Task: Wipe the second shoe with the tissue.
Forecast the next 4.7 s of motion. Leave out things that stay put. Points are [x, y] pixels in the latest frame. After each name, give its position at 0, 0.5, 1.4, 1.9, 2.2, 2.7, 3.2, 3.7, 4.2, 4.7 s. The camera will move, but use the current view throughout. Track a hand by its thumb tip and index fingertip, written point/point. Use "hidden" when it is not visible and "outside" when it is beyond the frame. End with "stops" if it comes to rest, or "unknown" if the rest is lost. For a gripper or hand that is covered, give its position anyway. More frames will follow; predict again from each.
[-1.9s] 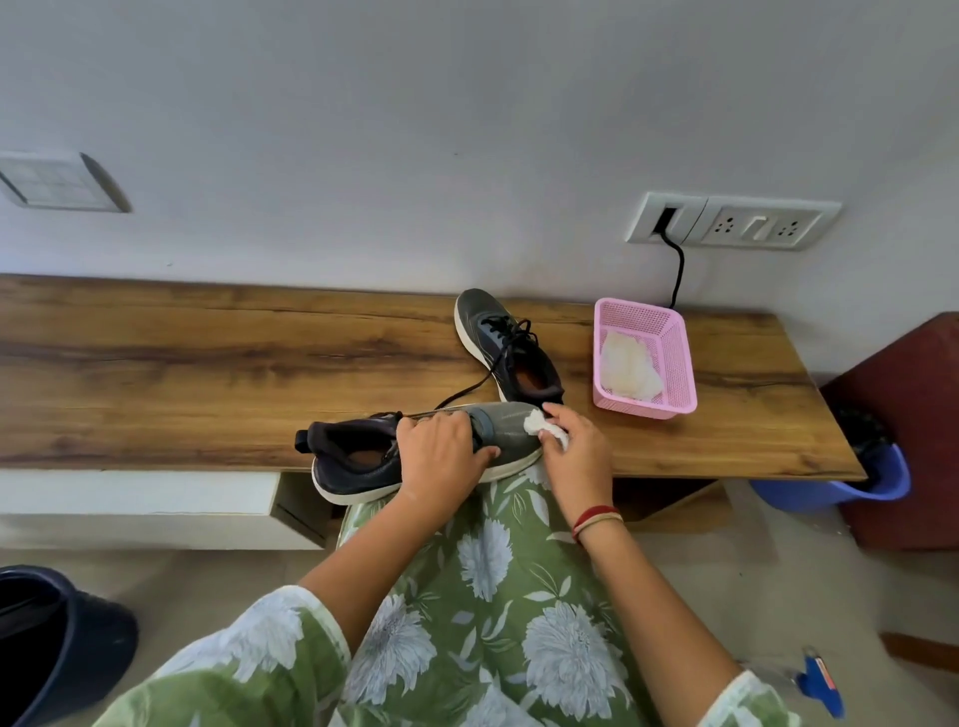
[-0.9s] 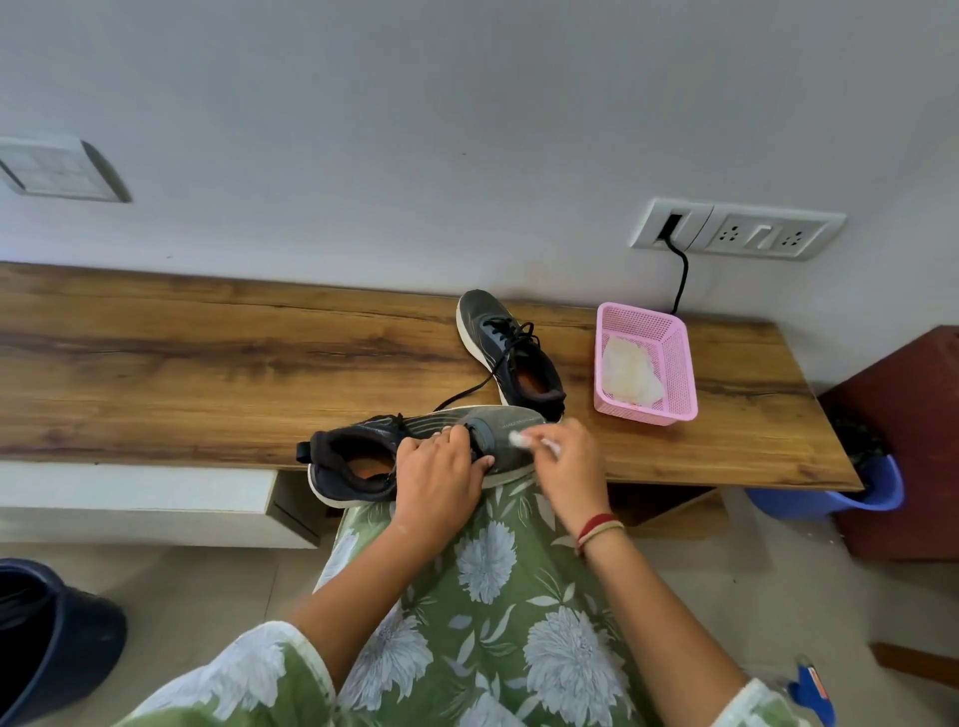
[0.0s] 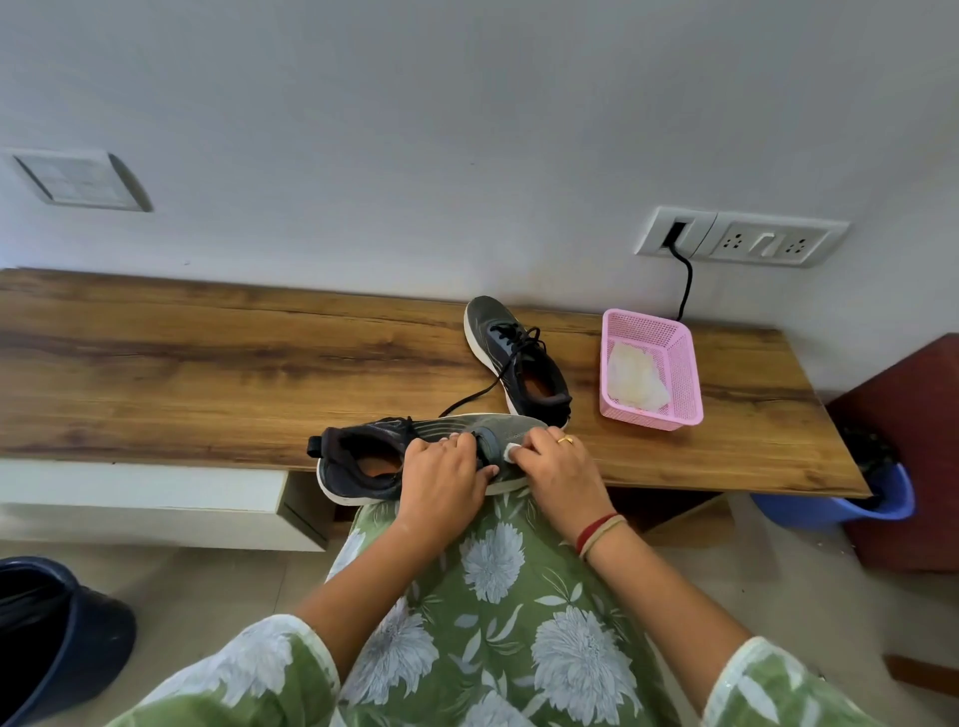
crumpled white tissue: [511, 451] [507, 455] [506, 459] [530, 464] [558, 458] [534, 458] [528, 456] [526, 455] [528, 455] [520, 451]
right hand: [530, 473]/[515, 463] [523, 465]/[510, 467] [508, 455]/[504, 461] [512, 450]/[513, 459] [546, 444]/[551, 457] [533, 453]/[530, 454] [521, 446]/[525, 464] [521, 445]/[524, 465] [522, 452]/[526, 465] [523, 457]/[517, 456]

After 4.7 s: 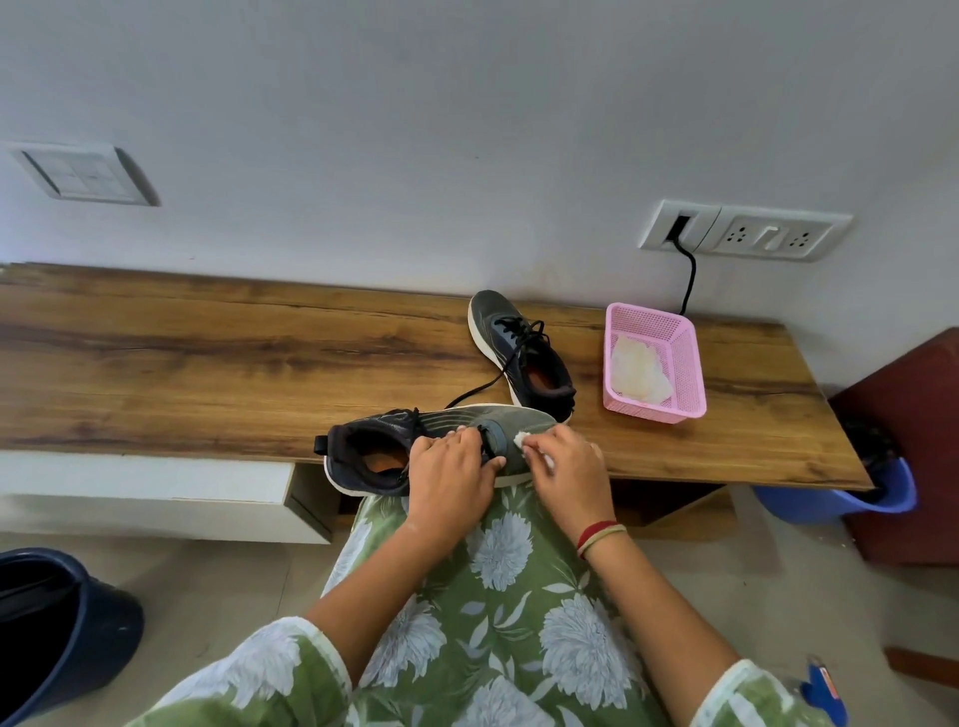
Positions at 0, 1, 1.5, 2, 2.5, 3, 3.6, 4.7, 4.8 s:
crumpled white tissue: [524, 442] [511, 439] [506, 439] [548, 431] [529, 449] [529, 433] [537, 439] [510, 436] [519, 439]
left hand: [502, 446]/[473, 445] [484, 428]/[464, 441] [487, 425]/[467, 438] [489, 425]/[468, 440] stops
right hand: [528, 448]/[522, 447] [530, 468]/[514, 453] [513, 446]/[508, 444] [556, 414]/[559, 409] [534, 460]/[525, 437] [548, 448]/[538, 439] [551, 454]/[533, 456] [518, 454]/[505, 442] [533, 476]/[513, 456]

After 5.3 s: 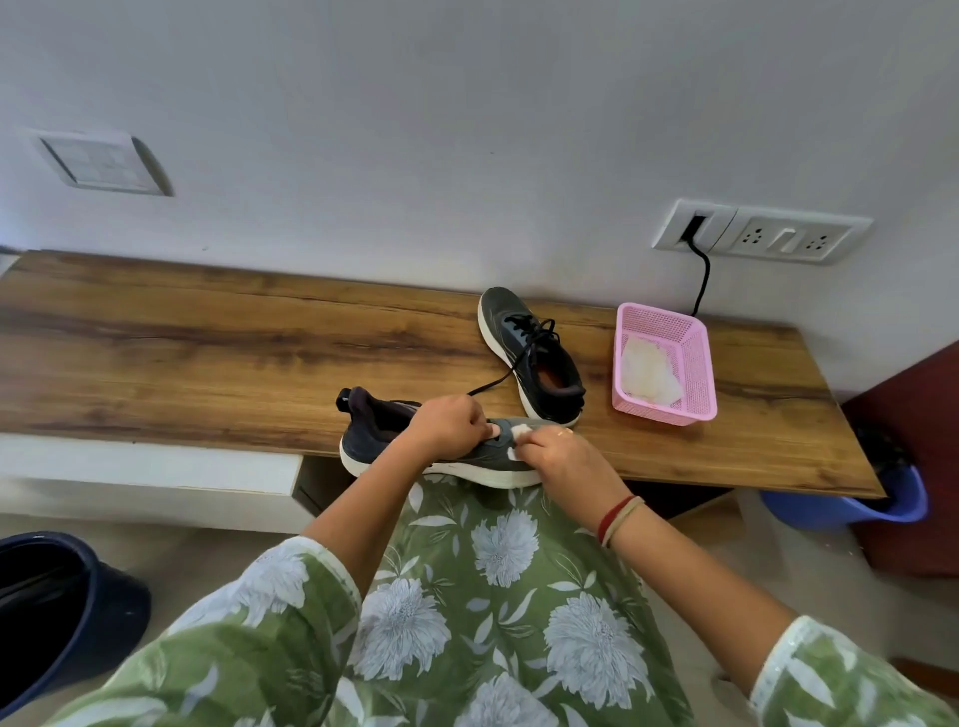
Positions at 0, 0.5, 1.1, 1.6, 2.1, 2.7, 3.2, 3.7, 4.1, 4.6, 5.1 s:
crumpled white tissue: [518, 438] [509, 434] [540, 436] [571, 430] [534, 449] [543, 442] [552, 436] [555, 426] [553, 420] [536, 431] [596, 409]
left hand: [496, 423]/[467, 436] [495, 419]/[472, 426] [497, 424]/[472, 435] [525, 462]/[481, 454] [512, 462]/[484, 450] [509, 470]/[484, 455] [512, 458]/[483, 440] stops
right hand: [538, 479]/[518, 465] [529, 477]/[504, 459] [560, 475]/[538, 459] [581, 437]/[579, 425] [531, 448]/[532, 410] [537, 441]/[537, 430] [545, 435]/[547, 423] [555, 425]/[559, 413] [552, 420]/[554, 417] [537, 425]/[536, 426] [595, 405]/[592, 389]

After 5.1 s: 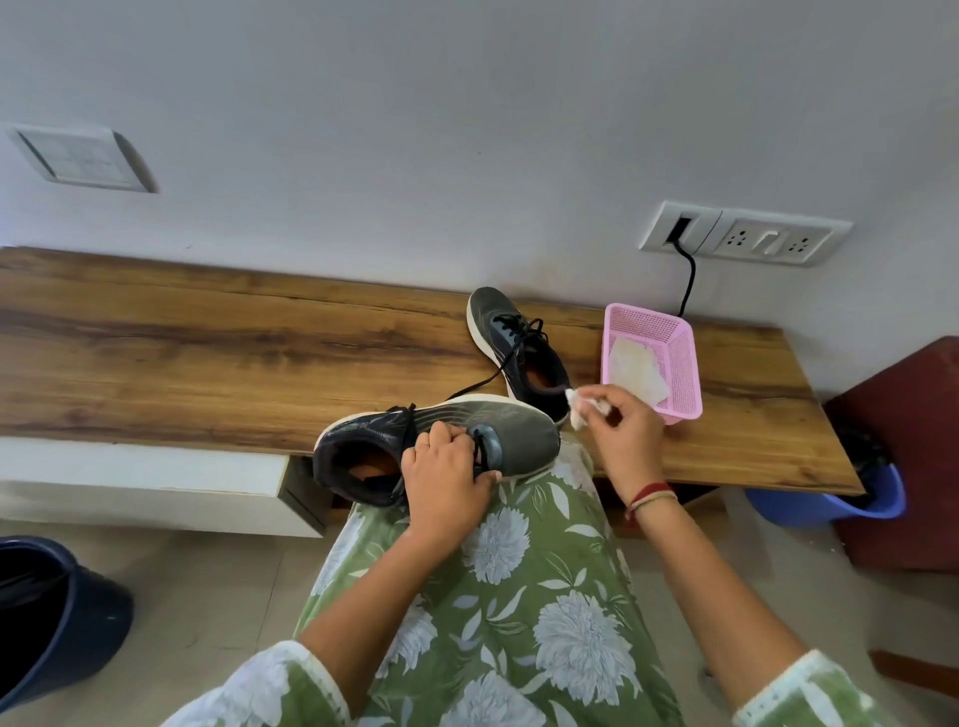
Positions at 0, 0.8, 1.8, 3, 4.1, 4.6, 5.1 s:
grey sneaker with black laces: [435, 448] [436, 445] [438, 445] [460, 427] [466, 441] stops
crumpled white tissue: [583, 408] [559, 410] [543, 426] [551, 423] [546, 442] [512, 457] [512, 472]
left hand: [500, 460]/[470, 443] [500, 456]/[470, 442] [498, 454]/[474, 452] [488, 439]/[463, 427] [501, 453]/[479, 460] [501, 476]/[475, 459] [495, 470]/[469, 464]
right hand: [582, 404]/[579, 388] [571, 415]/[558, 400] [562, 456]/[543, 431] [569, 435]/[554, 415] [559, 440]/[541, 429] [513, 451]/[510, 437] [510, 469]/[512, 460]

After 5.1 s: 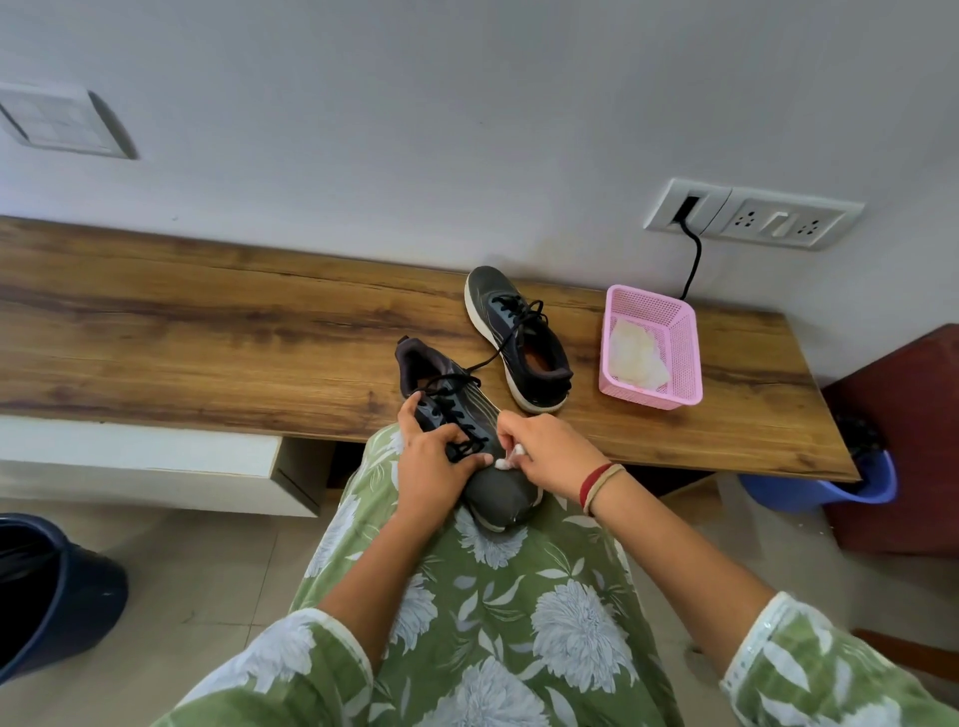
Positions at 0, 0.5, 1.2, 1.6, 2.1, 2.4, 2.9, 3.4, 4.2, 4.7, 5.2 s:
crumpled white tissue: [509, 457] [501, 434] [523, 422] [511, 483] [496, 451] [503, 500] [506, 471] [492, 445] [500, 471] [544, 410] [483, 432]
left hand: [492, 455]/[465, 448] [485, 453]/[460, 450] [475, 441]/[452, 453] [473, 437]/[453, 451] [476, 436]/[454, 452] [475, 437]/[453, 453] [475, 439]/[455, 453] [474, 439]/[453, 452] [473, 443]/[458, 454] [501, 435]/[468, 423] [492, 461]/[472, 441]
right hand: [507, 454]/[509, 445] [507, 429]/[491, 405] [524, 419]/[517, 409] [522, 472]/[512, 476] [509, 450]/[499, 448] [512, 521]/[502, 525] [514, 492]/[508, 492] [512, 439]/[499, 441] [509, 476]/[496, 476] [542, 407]/[540, 394] [498, 435]/[483, 436]

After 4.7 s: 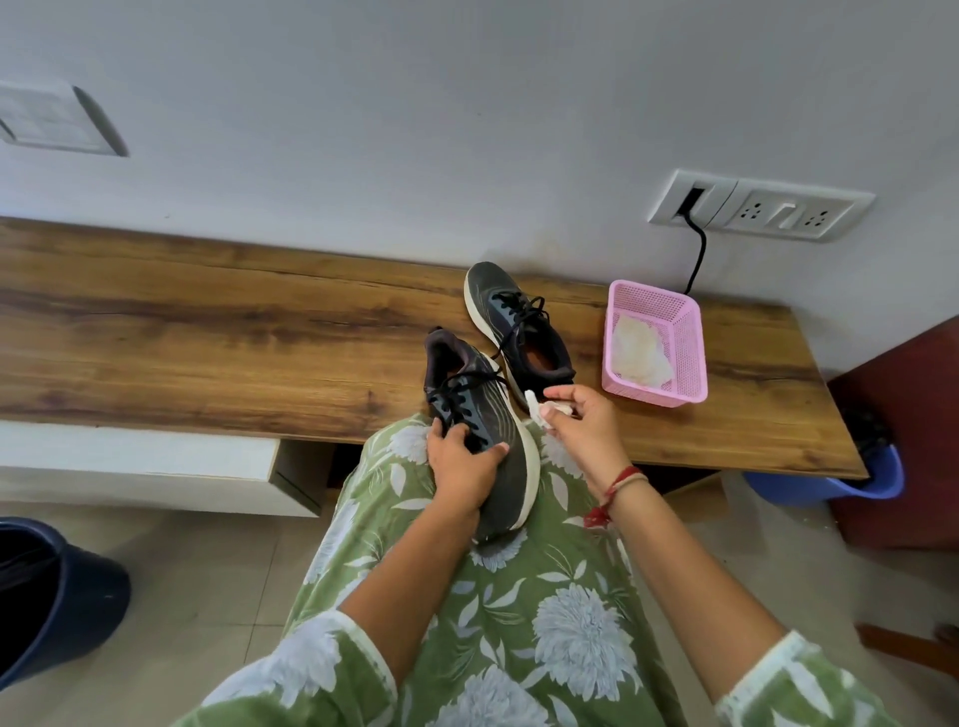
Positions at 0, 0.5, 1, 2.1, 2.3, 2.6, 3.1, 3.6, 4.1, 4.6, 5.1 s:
crumpled white tissue: [545, 411] [483, 434] [483, 423] [487, 396] [479, 419] [491, 423] [488, 457] [486, 445] [477, 415] [495, 412] [506, 453]
left hand: [502, 436]/[468, 424] [492, 463]/[472, 441] [484, 464]/[477, 443] [490, 456]/[480, 436] [489, 461]/[482, 444] [482, 460]/[480, 440] [475, 451]/[474, 439] [468, 452]/[477, 442] [461, 441]/[480, 429] stops
right hand: [544, 407]/[541, 394] [499, 437]/[483, 437] [496, 421]/[486, 422] [496, 394]/[495, 374] [485, 421]/[485, 411] [499, 427]/[491, 410] [502, 456]/[487, 461] [501, 461]/[484, 460] [493, 426]/[477, 425] [512, 410]/[496, 411] [522, 439]/[505, 444]

